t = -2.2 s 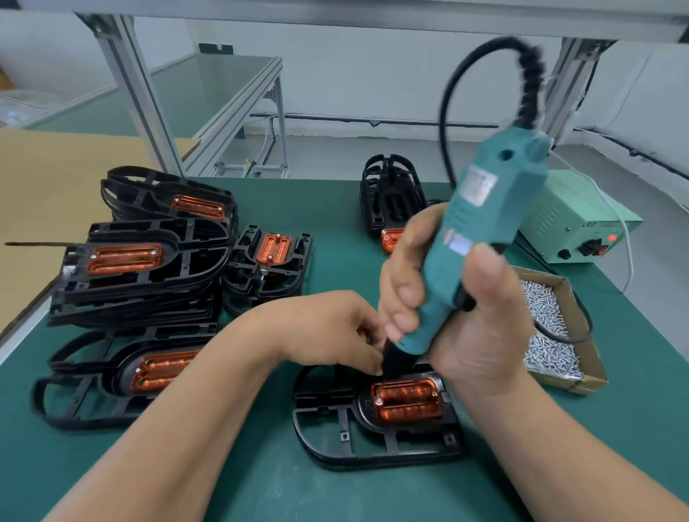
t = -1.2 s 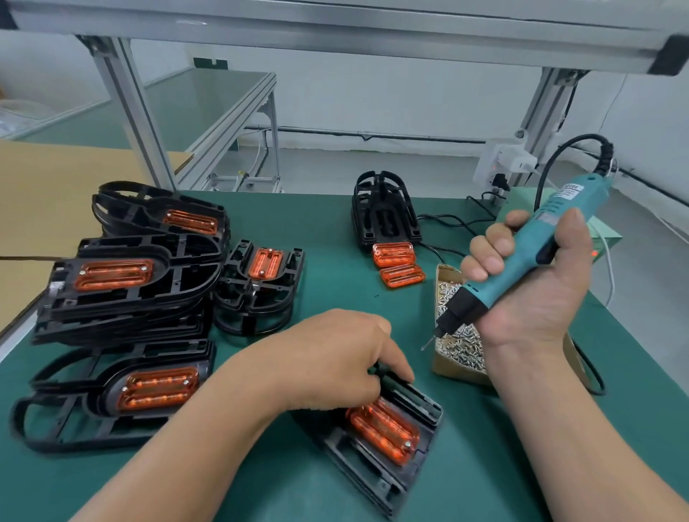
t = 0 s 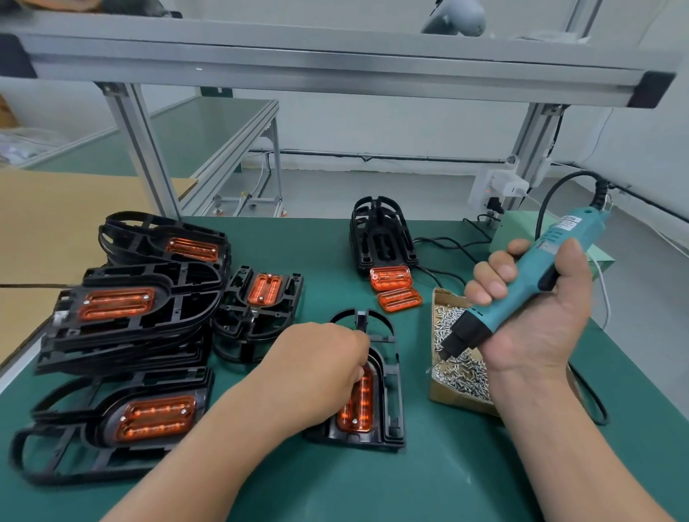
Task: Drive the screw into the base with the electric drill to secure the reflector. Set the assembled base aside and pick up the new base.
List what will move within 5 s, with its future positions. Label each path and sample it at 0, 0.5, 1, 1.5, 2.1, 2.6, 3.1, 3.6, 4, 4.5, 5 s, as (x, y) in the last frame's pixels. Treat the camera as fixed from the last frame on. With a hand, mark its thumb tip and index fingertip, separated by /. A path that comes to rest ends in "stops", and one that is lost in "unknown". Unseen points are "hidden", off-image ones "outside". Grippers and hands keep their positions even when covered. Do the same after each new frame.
teal electric screwdriver: (527, 278) (562, 278) (547, 280) (544, 280) (544, 280) (538, 279) (528, 282) (526, 283) (525, 282) (526, 281) (532, 281)
black base with fitted orange reflector: (357, 385) (347, 322) (285, 291) (261, 297) (262, 297) (264, 268) stops
black plastic base: (381, 231) (381, 231) (381, 231) (381, 231) (381, 231) (381, 231) (388, 231) (386, 234) (383, 234) (371, 228) (380, 285)
left hand: (351, 355)/(348, 364) (345, 301)/(336, 308) (286, 271)/(287, 278) (242, 284)/(253, 289) (265, 263)/(270, 274) (345, 246)/(343, 260) (357, 224)/(361, 226) (358, 221)/(361, 223) (357, 218)/(356, 222) (342, 213)/(336, 217) (355, 254)/(335, 259)
right hand: (557, 242)/(513, 252) (604, 245)/(555, 250) (585, 243)/(539, 250) (582, 243)/(535, 251) (579, 242)/(534, 250) (578, 242)/(531, 249) (565, 242)/(519, 251) (561, 242)/(517, 251) (559, 243)/(516, 252) (562, 242)/(516, 251) (566, 242)/(522, 250)

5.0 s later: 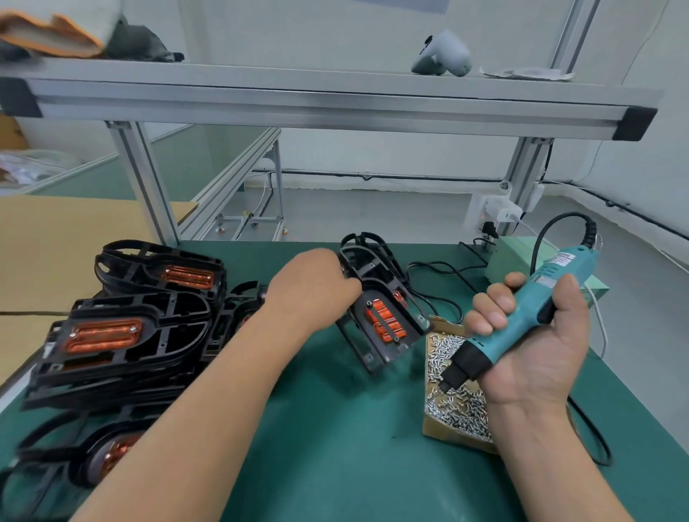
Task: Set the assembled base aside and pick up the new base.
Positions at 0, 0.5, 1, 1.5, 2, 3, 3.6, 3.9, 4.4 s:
black plastic base: (372, 314) (372, 413) (348, 447) (336, 480) (338, 480) (357, 498) stops
orange reflector: (395, 328) (395, 328) (395, 328) (395, 328) (395, 328) (408, 329) (398, 343) (385, 373) (387, 449)
left hand: (347, 283)/(326, 290) (347, 363)/(314, 377) (323, 405)/(285, 427) (335, 439)/(261, 472) (356, 424)/(326, 403) (397, 322)/(393, 324) (394, 347)/(385, 332) (388, 381)/(380, 352) (398, 466)/(386, 425)

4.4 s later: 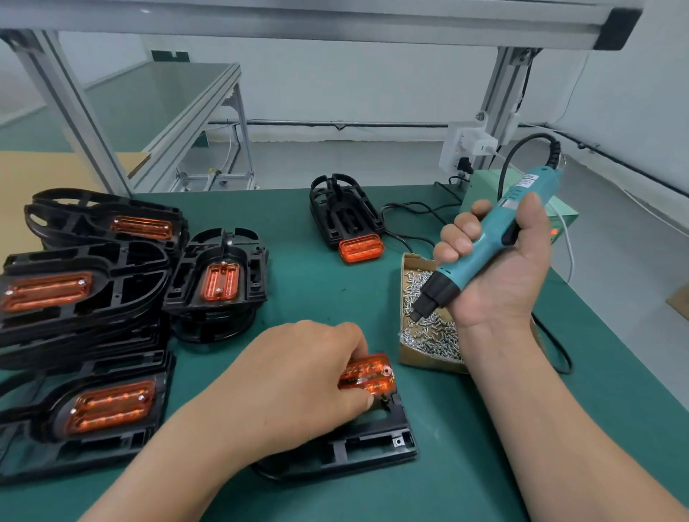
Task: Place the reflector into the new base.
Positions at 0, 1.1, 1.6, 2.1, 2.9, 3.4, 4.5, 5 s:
teal electric screwdriver: (489, 239) (489, 238) (488, 237) (492, 238) (494, 240) (504, 235) (510, 238) (519, 237)
orange reflector: (363, 377) (367, 401) (361, 404) stops
left hand: (374, 391)/(362, 355) (387, 420)/(379, 361) (373, 413)/(359, 376) (360, 410)/(376, 377) (348, 330)/(386, 334) (426, 280)/(412, 290) (441, 325)/(433, 326) (438, 326)/(435, 331)
right hand: (519, 198)/(477, 212) (520, 197)/(476, 211) (516, 198)/(474, 211) (521, 198)/(479, 211) (527, 198)/(484, 212) (539, 192)/(493, 207) (552, 195)/(504, 204) (563, 195)/(514, 204)

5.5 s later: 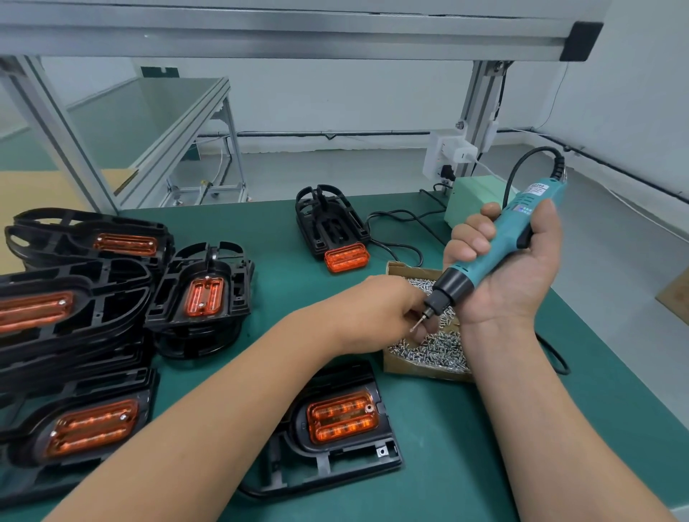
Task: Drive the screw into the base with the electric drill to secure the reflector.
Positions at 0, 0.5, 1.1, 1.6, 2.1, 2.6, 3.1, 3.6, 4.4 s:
teal electric screwdriver: (496, 243) (493, 244) (476, 250) (466, 253) (462, 251) (461, 253) (459, 258) (454, 262) (449, 263)
small silver screw: hidden (386, 304) (365, 340) (371, 349) (373, 350) (373, 352) (372, 351) (369, 348) (364, 359)
left hand: (410, 327)/(424, 335) (377, 297)/(387, 305) (360, 350)/(368, 339) (362, 355)/(371, 341) (365, 357)/(370, 341) (366, 356)/(370, 344) (368, 356)/(369, 342) (373, 352)/(369, 337) (359, 339)/(362, 337)
right hand: (535, 202)/(489, 212) (531, 203)/(486, 213) (513, 207)/(469, 221) (501, 210)/(457, 223) (495, 207)/(453, 223) (494, 211)/(450, 227) (490, 215)/(450, 231) (485, 217)/(448, 235) (476, 218)/(439, 236)

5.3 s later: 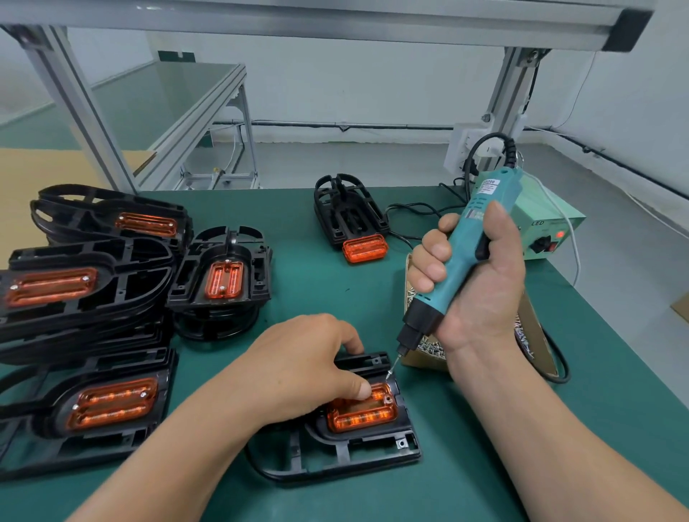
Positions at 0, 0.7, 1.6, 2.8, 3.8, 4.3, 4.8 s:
teal electric screwdriver: (463, 254) (457, 252) (460, 252) (455, 252) (426, 254) (425, 255) (424, 259)
small silver screw: (389, 376) (385, 378) (385, 376) (388, 387) (386, 396) stops
right hand: (483, 206)/(444, 228) (471, 210)/(434, 229) (475, 209)/(439, 229) (465, 211)/(428, 232) (417, 245)/(370, 249) (411, 254)/(377, 260) (393, 258)/(379, 268)

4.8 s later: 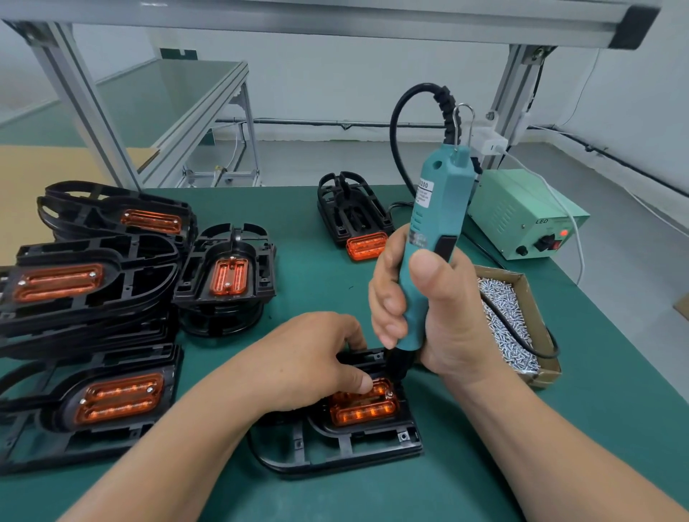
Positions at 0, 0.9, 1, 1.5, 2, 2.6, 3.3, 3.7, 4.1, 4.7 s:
teal electric screwdriver: (431, 256) (459, 246) (467, 246) (472, 250) (478, 249) (492, 248) stops
left hand: (372, 382)/(365, 347) (371, 383)/(363, 353) (369, 382)/(362, 351) (341, 321)/(367, 304) (369, 330)/(372, 325) (370, 331)/(374, 329) (374, 337)/(375, 331) (373, 329)/(385, 319) stops
right hand: (400, 255)/(385, 265) (452, 231)/(412, 239) (472, 216)/(428, 230) (489, 210)/(452, 225) (497, 208)/(460, 224) (526, 202)/(485, 220) (528, 202)/(488, 221) (533, 200)/(488, 220) (525, 201)/(483, 221) (526, 201)/(483, 220)

